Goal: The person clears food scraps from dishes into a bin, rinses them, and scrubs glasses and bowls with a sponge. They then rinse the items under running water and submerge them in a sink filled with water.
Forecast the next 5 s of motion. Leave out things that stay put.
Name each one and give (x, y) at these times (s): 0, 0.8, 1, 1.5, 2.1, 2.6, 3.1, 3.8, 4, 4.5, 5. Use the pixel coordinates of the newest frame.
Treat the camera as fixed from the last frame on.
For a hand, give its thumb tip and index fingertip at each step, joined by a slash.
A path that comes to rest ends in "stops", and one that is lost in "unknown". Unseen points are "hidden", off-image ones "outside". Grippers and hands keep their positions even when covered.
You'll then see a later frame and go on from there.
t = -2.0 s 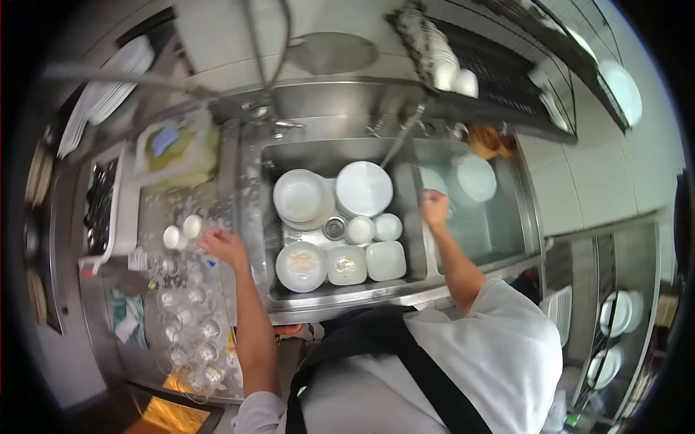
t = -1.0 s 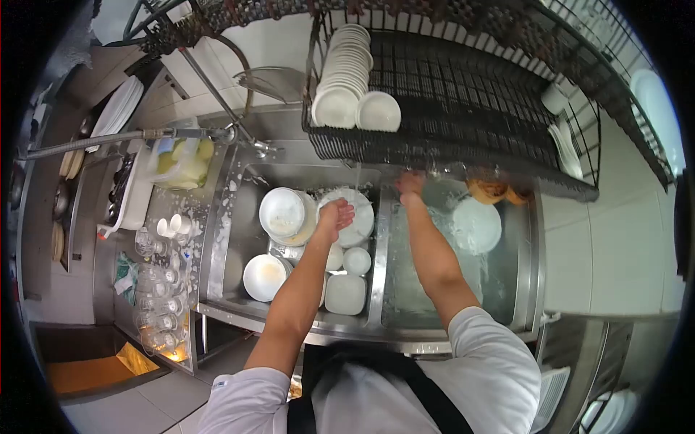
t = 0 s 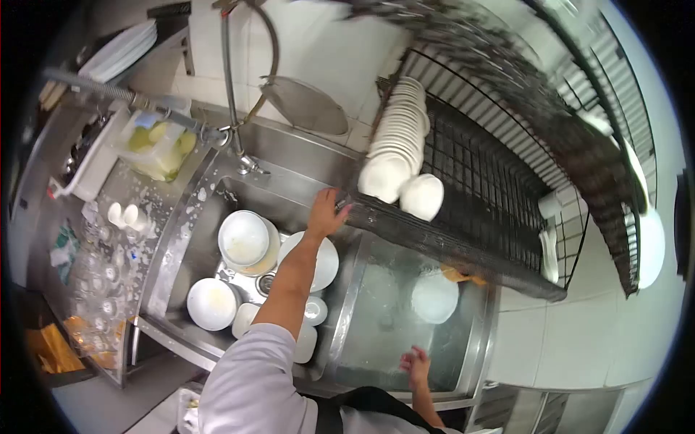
left hand: (345, 208)/(339, 193) (327, 192)/(328, 189) (320, 191)/(325, 190) (328, 195)/(324, 195) (314, 190)/(314, 187) (330, 272)/(333, 277) (111, 334)/(102, 331) (79, 337)/(72, 330) (79, 331)/(77, 325) (74, 324)/(72, 315) (77, 349)/(69, 352)
right hand: (413, 352)/(413, 345) (383, 347)/(385, 342) (379, 355)/(381, 349) (392, 352)/(391, 352) (393, 349)/(389, 353) (332, 303)/(326, 308) (177, 317)/(175, 310) (84, 283)/(68, 271) (88, 281)/(66, 270) (79, 302)/(62, 295) (85, 300)/(81, 298)

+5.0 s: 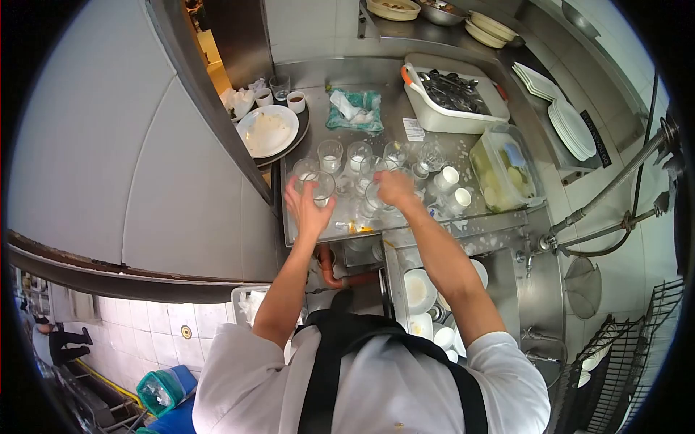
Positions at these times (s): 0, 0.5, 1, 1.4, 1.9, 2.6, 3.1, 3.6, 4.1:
bunch of clear drinking glasses: (376, 194) (380, 200) (408, 206) (452, 255) (448, 288) (445, 317) (449, 323) (453, 337) (457, 336)
bunch of clear drinking glasses: (354, 158) (354, 158) (354, 158) (354, 158) (383, 172) (381, 175) (372, 167) stops
single clear drinking glass: (318, 190) (323, 192) (323, 192) hidden hidden hidden (324, 200) (480, 145) (475, 136)
left hand: (327, 196)/(315, 186) (320, 168)/(306, 161) (325, 151)/(314, 139) (346, 163)/(350, 144) (371, 178)/(390, 168) (375, 187)/(387, 167) (327, 202)/(320, 169) (480, 153)/(487, 126) (457, 160)/(457, 128)
right hand: (386, 190)/(378, 180) (388, 196)/(382, 191) (431, 219)/(427, 209) (469, 265)/(471, 256) (465, 300)/(469, 293) (457, 329)/(461, 322) (461, 335)/(465, 328) (464, 346)/(469, 341) (471, 346)/(475, 342)

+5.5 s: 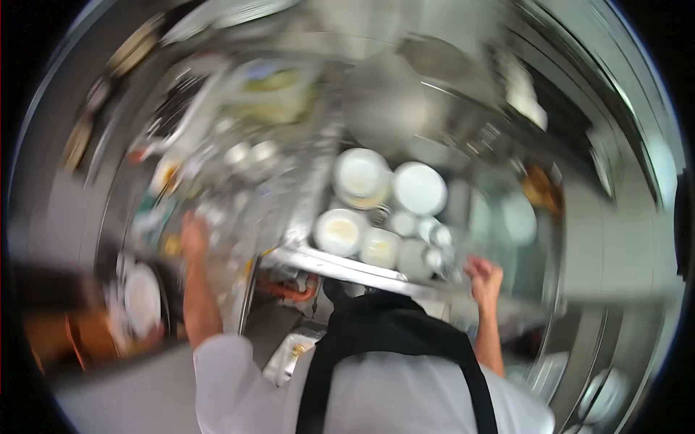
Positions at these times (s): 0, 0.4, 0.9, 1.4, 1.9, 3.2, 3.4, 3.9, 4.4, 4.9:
bunch of clear drinking glasses: (446, 255) (528, 271) (513, 264) (513, 275) (526, 261) (406, 117) (455, 145) (495, 222) (512, 267) (497, 275)
bunch of clear drinking glasses: (219, 217) (302, 214) (503, 249) (475, 250) (511, 243) (366, 211) (385, 209) (512, 239) (496, 248) (476, 250)
left hand: (201, 226)/(200, 220) (294, 232)/(305, 220) (504, 255)/(508, 253) (488, 255)/(483, 251) (513, 248)/(513, 243) (362, 222)/(352, 215) (384, 220)/(378, 205) (510, 243)/(513, 234) (492, 263)/(496, 259) (484, 259)/(483, 252)
right hand: (469, 268)/(470, 261) (532, 279)/(533, 273) (500, 276)/(502, 271) (501, 280)/(502, 275) (535, 263)/(530, 257) (418, 143)/(412, 136) (465, 171)/(462, 164) (530, 263)/(529, 259) (503, 280)/(503, 274) (493, 277)/(493, 274)

